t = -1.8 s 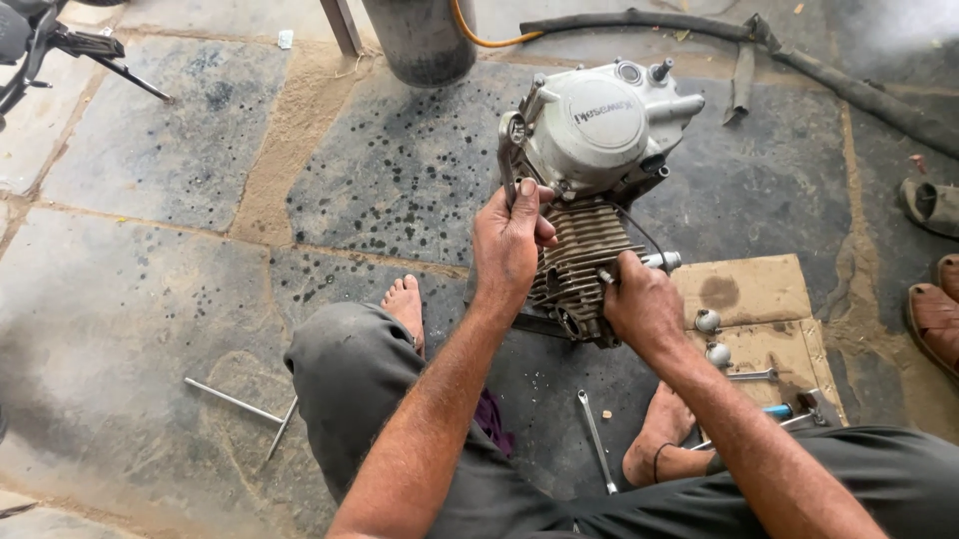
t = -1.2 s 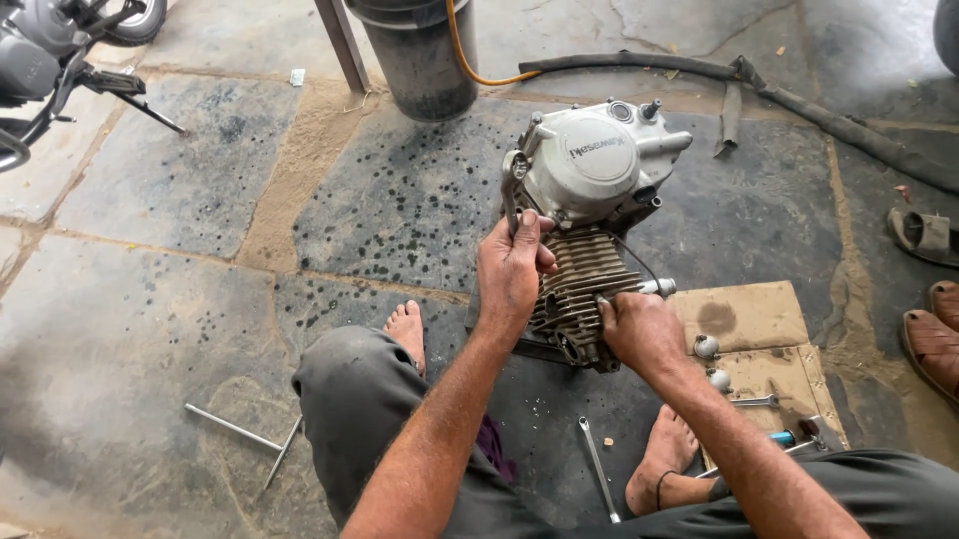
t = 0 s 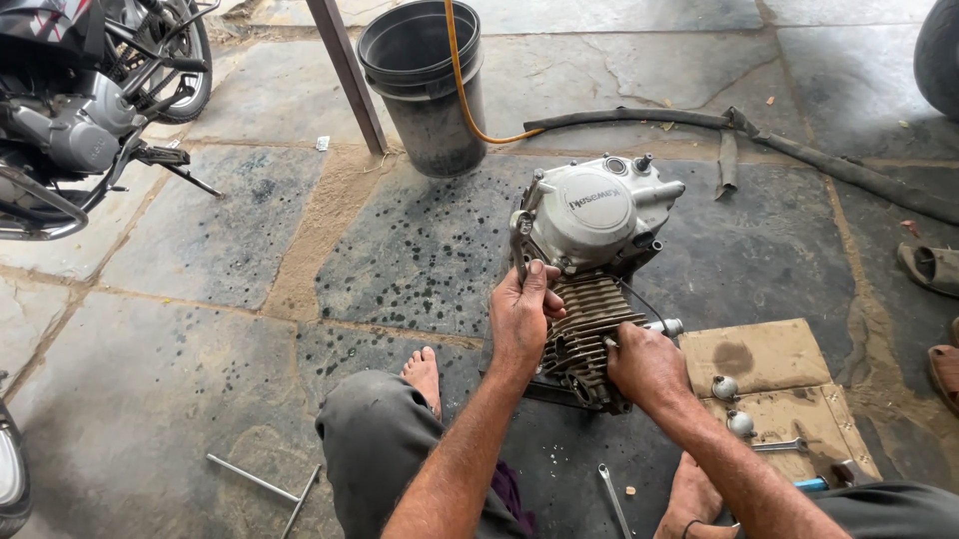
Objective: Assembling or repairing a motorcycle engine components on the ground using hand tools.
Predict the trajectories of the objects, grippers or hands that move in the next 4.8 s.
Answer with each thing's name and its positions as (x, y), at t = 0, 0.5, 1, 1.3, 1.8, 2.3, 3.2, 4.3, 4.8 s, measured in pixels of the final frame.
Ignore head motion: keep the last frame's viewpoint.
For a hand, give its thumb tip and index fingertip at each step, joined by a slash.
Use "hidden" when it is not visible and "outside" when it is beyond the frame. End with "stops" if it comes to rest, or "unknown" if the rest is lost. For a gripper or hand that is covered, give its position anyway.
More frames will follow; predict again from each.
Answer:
offset steel ring spanner: (520, 262) (542, 280) (551, 287) stops
left hand: (535, 263)/(556, 274) (549, 278)/(571, 291) (562, 288)/(577, 301) stops

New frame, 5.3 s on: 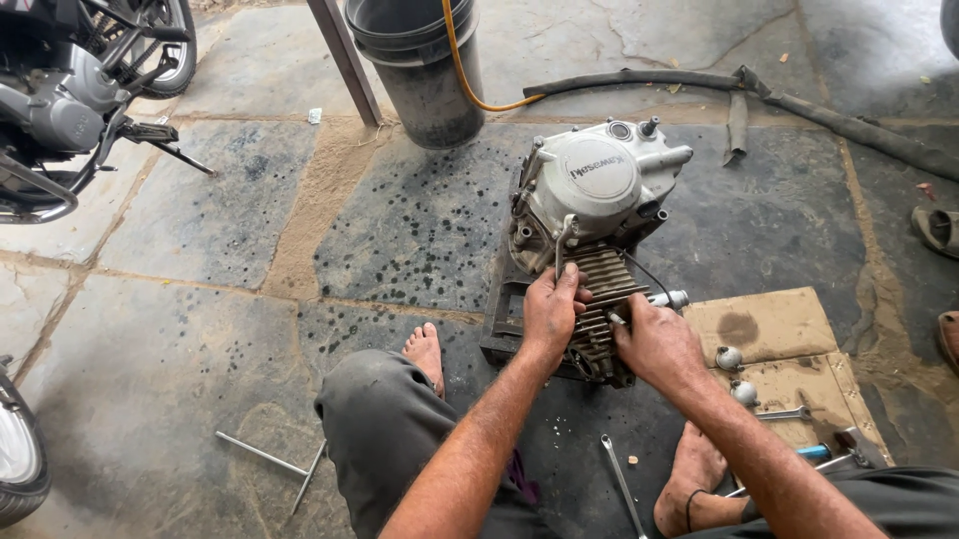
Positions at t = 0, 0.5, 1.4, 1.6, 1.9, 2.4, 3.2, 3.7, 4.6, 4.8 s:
spark plug: (614, 317) (614, 317) (615, 318) (617, 319) (613, 317) (615, 318) (614, 319) (625, 307) (619, 288) (609, 296)
left hand: (570, 266)/(584, 280) (570, 266)/(585, 280) (571, 268)/(586, 282) (572, 268)/(585, 282) (571, 268)/(584, 282) (570, 265)/(583, 279) (571, 266)/(585, 280) (571, 268)/(586, 280) (590, 278)/(596, 285) (591, 278)/(598, 284)
right hand: (619, 323)/(633, 312) (614, 317)/(630, 323) (615, 318)/(631, 335) (619, 323)/(631, 322) (614, 318)/(632, 325) (619, 324)/(634, 309) (623, 332)/(628, 315) (637, 307)/(642, 310) (643, 289)/(635, 296) (630, 296)/(619, 300)

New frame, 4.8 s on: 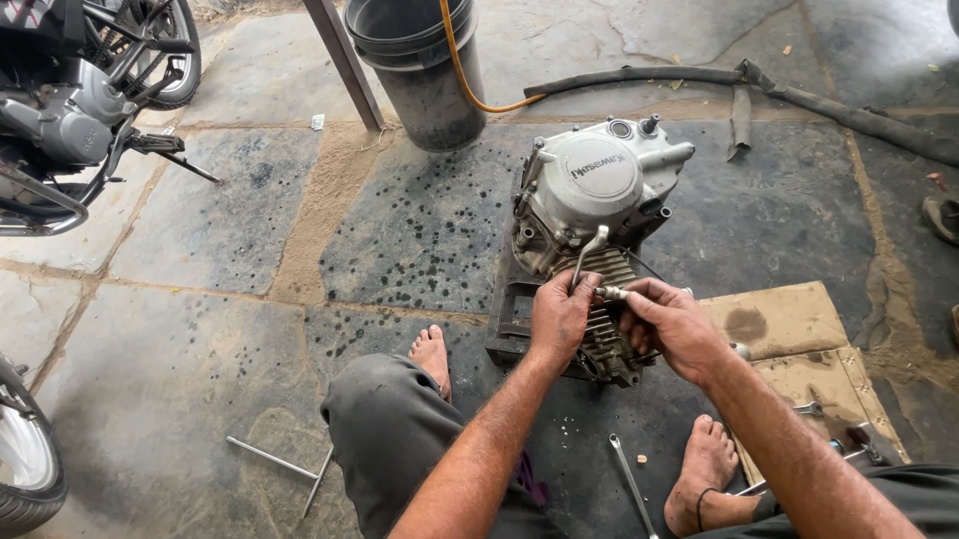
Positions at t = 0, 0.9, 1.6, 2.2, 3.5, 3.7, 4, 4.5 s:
offset steel ring spanner: (577, 271) (593, 283) (588, 280) (584, 277) (586, 278) (584, 277) (583, 276) (576, 270)
spark plug: (613, 293) (615, 306) (613, 302) (610, 305) (603, 305) (604, 308) (606, 306) (603, 320)
left hand: (594, 276)/(602, 282) (615, 283)/(608, 302) (610, 278)/(606, 303) (601, 273)/(603, 300) (602, 274)/(600, 299) (601, 274)/(600, 299) (600, 272)/(599, 299) (593, 267)/(601, 285)
right hand: (634, 294)/(623, 298) (619, 311)/(603, 313) (621, 310)/(608, 320) (620, 311)/(603, 322) (609, 319)/(598, 319) (612, 316)/(599, 317) (615, 315)/(600, 317) (619, 327)/(599, 336)

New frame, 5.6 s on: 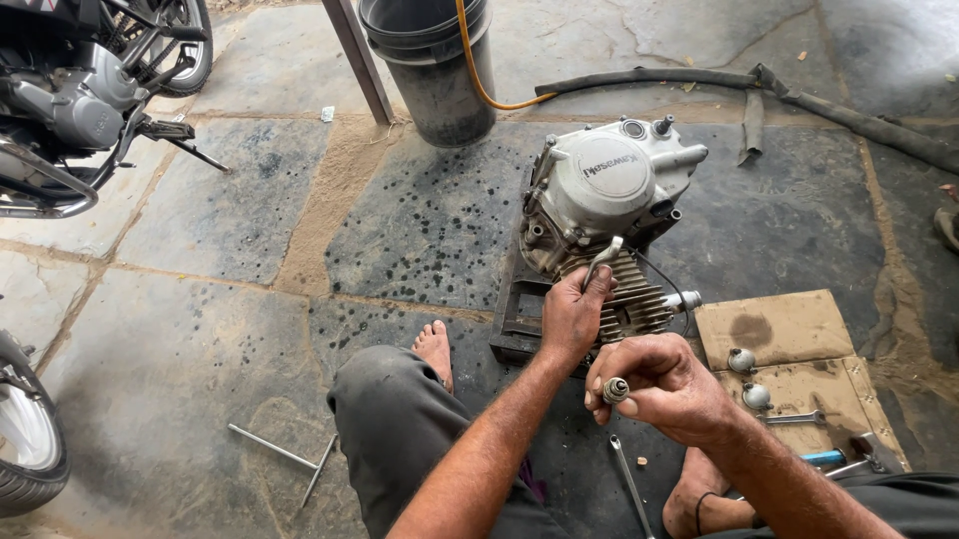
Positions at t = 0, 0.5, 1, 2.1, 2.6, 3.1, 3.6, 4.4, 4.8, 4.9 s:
spark plug: (616, 389) (646, 371) (628, 329) (663, 312) (649, 317) (643, 315) (638, 316) (630, 318) stops
right hand: (627, 399)/(604, 391) (652, 384)/(638, 376) (643, 345)/(624, 336) (679, 314)/(675, 299) (659, 323)/(657, 318) (642, 323)/(652, 328) (640, 341)/(638, 326) (645, 341)/(640, 330) (639, 334)/(645, 333) (636, 329)/(646, 334)

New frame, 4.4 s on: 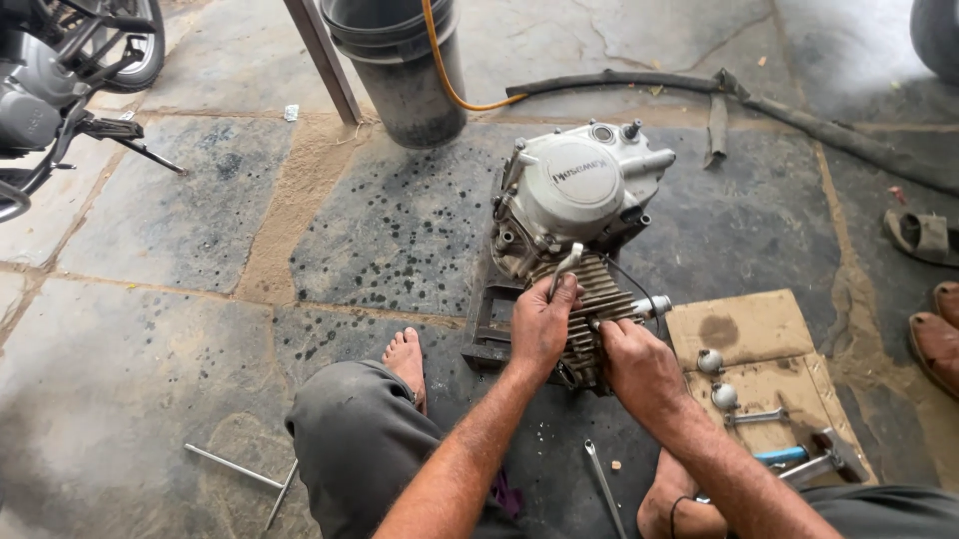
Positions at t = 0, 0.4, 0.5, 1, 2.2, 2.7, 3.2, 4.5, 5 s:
right hand: (611, 345)/(606, 334) (605, 339)/(611, 337) (602, 334)/(612, 338) (597, 330)/(611, 333) (602, 336)/(614, 333) (611, 349)/(607, 323) stops

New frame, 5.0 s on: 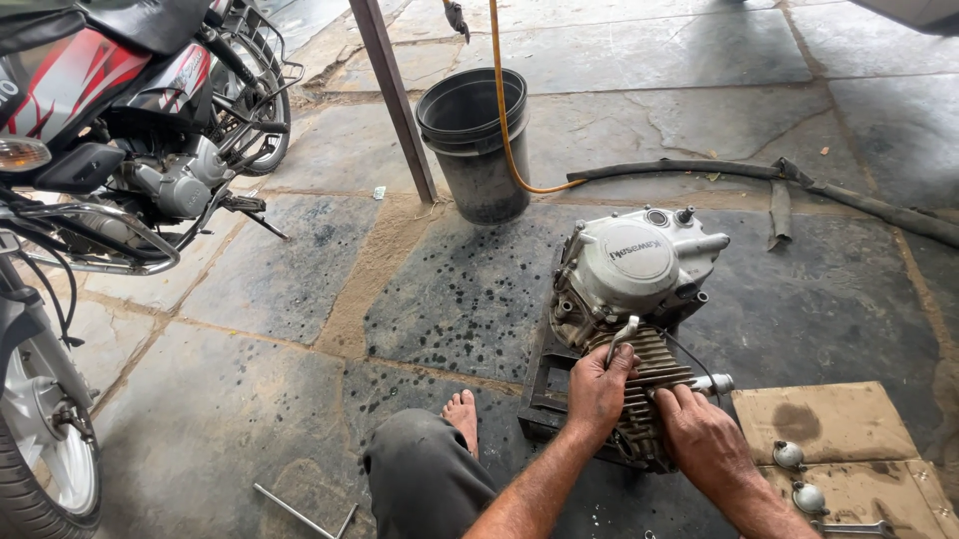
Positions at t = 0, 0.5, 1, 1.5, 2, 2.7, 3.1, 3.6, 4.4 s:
right hand: (669, 417)/(660, 386) (662, 415)/(658, 388) (661, 414)/(659, 393) (669, 419)/(663, 405) (664, 415)/(665, 404) (661, 419)/(658, 394) (663, 421)/(666, 408) stops

